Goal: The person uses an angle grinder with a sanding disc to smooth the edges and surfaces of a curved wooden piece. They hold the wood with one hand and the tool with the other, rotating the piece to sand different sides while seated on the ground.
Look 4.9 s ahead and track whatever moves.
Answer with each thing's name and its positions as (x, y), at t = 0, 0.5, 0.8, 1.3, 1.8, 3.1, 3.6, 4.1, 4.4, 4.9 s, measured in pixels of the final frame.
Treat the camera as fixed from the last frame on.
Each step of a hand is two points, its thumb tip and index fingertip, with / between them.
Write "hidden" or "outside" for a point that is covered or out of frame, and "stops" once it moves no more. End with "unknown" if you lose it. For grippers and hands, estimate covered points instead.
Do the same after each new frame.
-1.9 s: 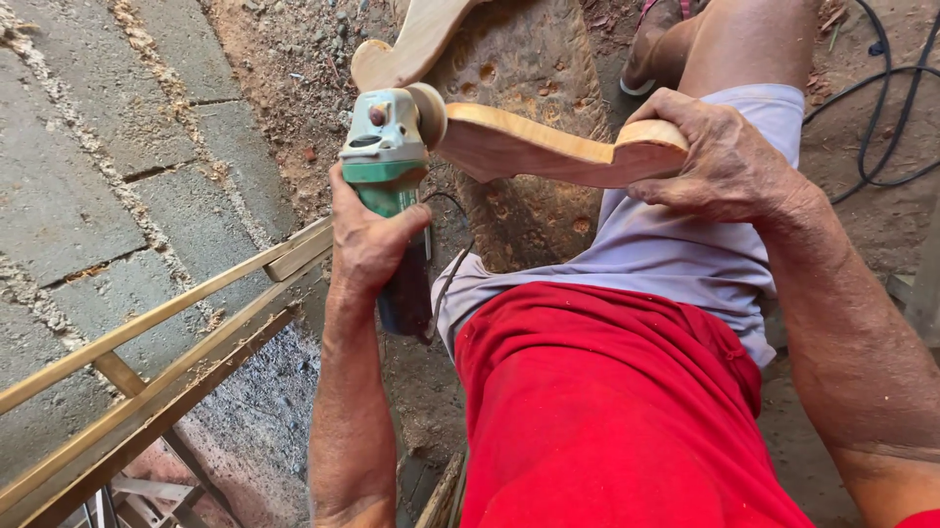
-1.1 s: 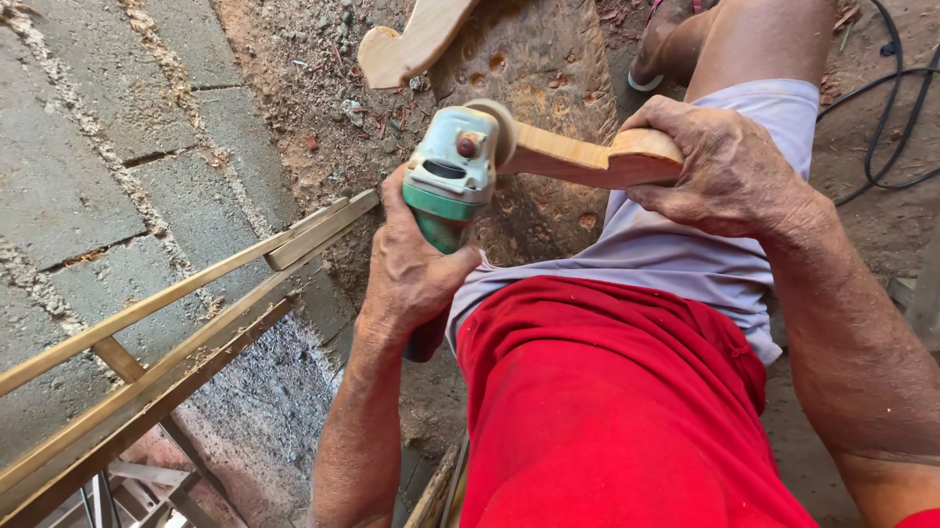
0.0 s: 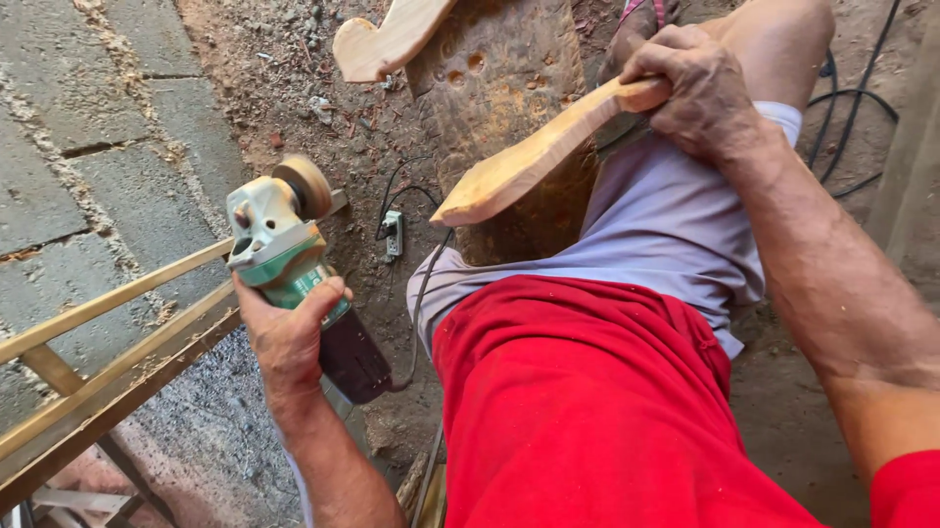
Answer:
green and black angle grinder: (298, 283) (299, 289) (302, 291) (307, 303) (308, 300) (333, 310) (308, 316) (293, 326) (274, 345) (265, 431)
reddish curved wooden piece: (540, 153) (521, 151) (509, 149) (517, 162) (532, 169) (520, 137) (533, 130) (527, 125) (533, 136) (556, 129)
left hand: (338, 282)/(272, 242) (333, 287)/(271, 249) (336, 290)/(277, 254) (340, 300)/(291, 270) (340, 300)/(302, 270) (363, 305)/(333, 277) (332, 311)/(311, 287) (310, 317)/(291, 298) (292, 335)/(272, 313) (266, 418)/(264, 396)
right hand: (648, 101)/(634, 82) (582, 138)/(580, 89) (569, 138)/(559, 105) (589, 138)/(568, 131) (588, 154)/(563, 152) (486, 250)/(454, 174) (490, 242)/(451, 169) (492, 241)/(455, 177) (508, 168)/(551, 95) (652, 26)/(669, 8)

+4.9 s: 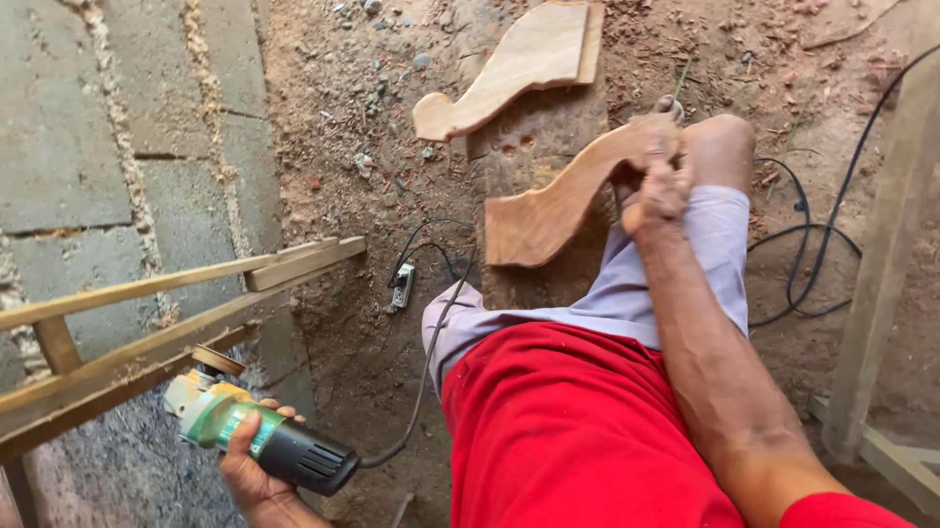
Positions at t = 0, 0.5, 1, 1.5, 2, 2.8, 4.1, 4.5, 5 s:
green and black angle grinder: (247, 431) (146, 487) (218, 476) (241, 464) (254, 443) (272, 446) (286, 457) (289, 454) (285, 471)
reddish curved wooden piece: (570, 195) (584, 163) (561, 169) stops
pale curved wooden piece: (517, 66) (517, 66) (517, 66) (522, 73) (531, 96) (526, 118) (511, 86) (535, 67) (525, 56)
left hand: (253, 415)/(253, 396) (157, 475)/(167, 452) (222, 465)/(235, 450) (243, 449)/(252, 437) (260, 434)/(264, 418) (275, 436)/(278, 421) (285, 445)/(292, 433) (285, 444)/(289, 430) (287, 457)/(296, 443)
right hand: (650, 134)/(661, 126) (676, 74)/(677, 76) (567, 83)/outside (577, 84)/(600, 21) (591, 104)/(614, 60) (609, 110)/(618, 88) (603, 68)/(598, 34) (666, 15)/outside (616, 6)/(616, 2)

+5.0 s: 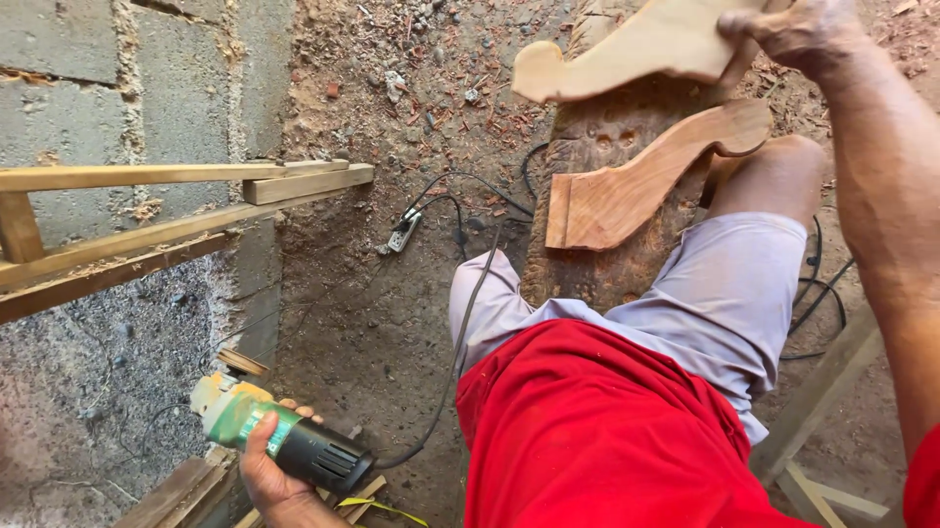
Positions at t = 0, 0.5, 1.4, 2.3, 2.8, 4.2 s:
green and black angle grinder: (264, 430) (266, 414) (233, 407) (250, 409) (255, 419) (20, 450)
reddish curved wooden piece: (646, 179) (652, 185) (639, 172) (574, 178) (571, 175) (640, 167)
left hand: (271, 417)/(278, 400) (271, 404)/(284, 387) (235, 394)/(249, 382) (256, 401)/(268, 385) (258, 410)/(270, 395) (39, 373)/(38, 313)
right hand: (759, 27)/(759, 22) (700, 146)/(766, 123) (623, 169)/(660, 145) (572, 201)/(594, 149) (566, 206)/(576, 142) (581, 144)/(613, 90)

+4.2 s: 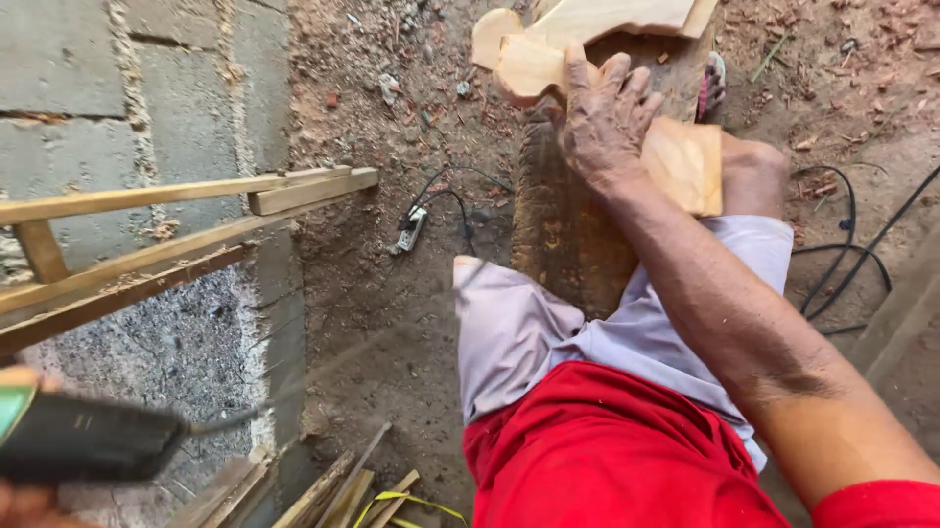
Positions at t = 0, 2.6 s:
green and black angle grinder: (29, 422) (463, 180)
left hand: (35, 357)/(39, 308) (485, 179)/(488, 193)
right hand: (552, 108)/(576, 47) (577, 169)/(590, 107)

